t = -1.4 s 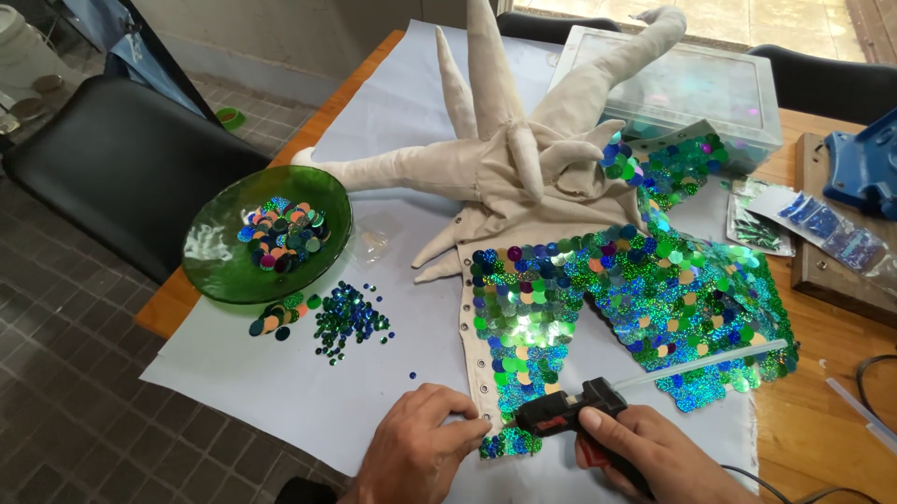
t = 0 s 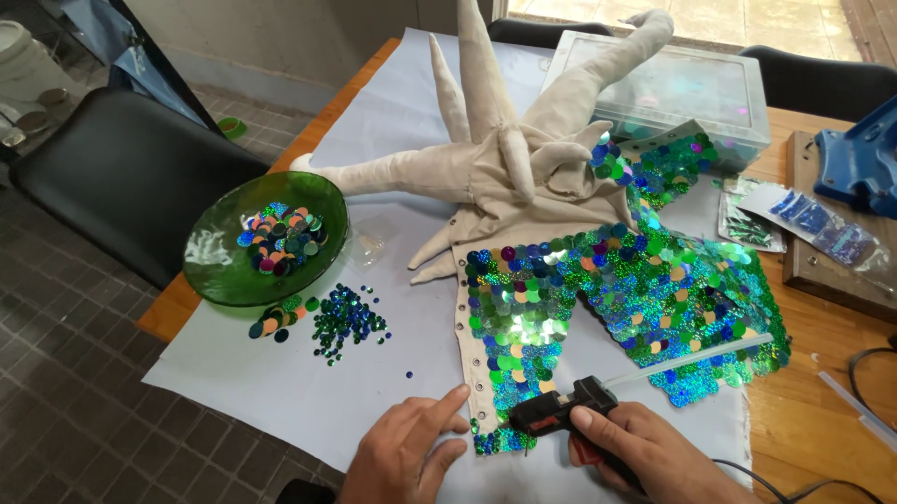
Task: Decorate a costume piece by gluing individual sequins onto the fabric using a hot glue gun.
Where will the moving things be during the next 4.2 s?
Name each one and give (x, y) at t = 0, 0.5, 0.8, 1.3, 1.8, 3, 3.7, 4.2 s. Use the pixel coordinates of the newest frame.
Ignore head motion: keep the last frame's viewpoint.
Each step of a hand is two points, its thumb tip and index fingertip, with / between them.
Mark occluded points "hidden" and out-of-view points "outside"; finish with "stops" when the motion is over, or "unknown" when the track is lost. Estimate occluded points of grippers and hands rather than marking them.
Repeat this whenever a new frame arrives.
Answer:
black hot glue gun: (563, 407) (563, 406) (560, 411) (561, 410) (562, 410) (517, 402) (535, 390) (586, 363)
left hand: (464, 445)/(466, 387) (462, 442)/(478, 393) (470, 443)/(482, 403) (468, 447)/(484, 386) (493, 457)/(493, 388) (470, 452)/(458, 417) (461, 456)/(446, 408) (476, 451)/(472, 420)
right hand: (572, 426)/(598, 457) (569, 414)/(604, 470) (564, 417)/(583, 473) (563, 414)/(581, 468) (566, 417)/(586, 472) (494, 420)/(486, 416) (516, 413)/(495, 419) (569, 395)/(550, 388)

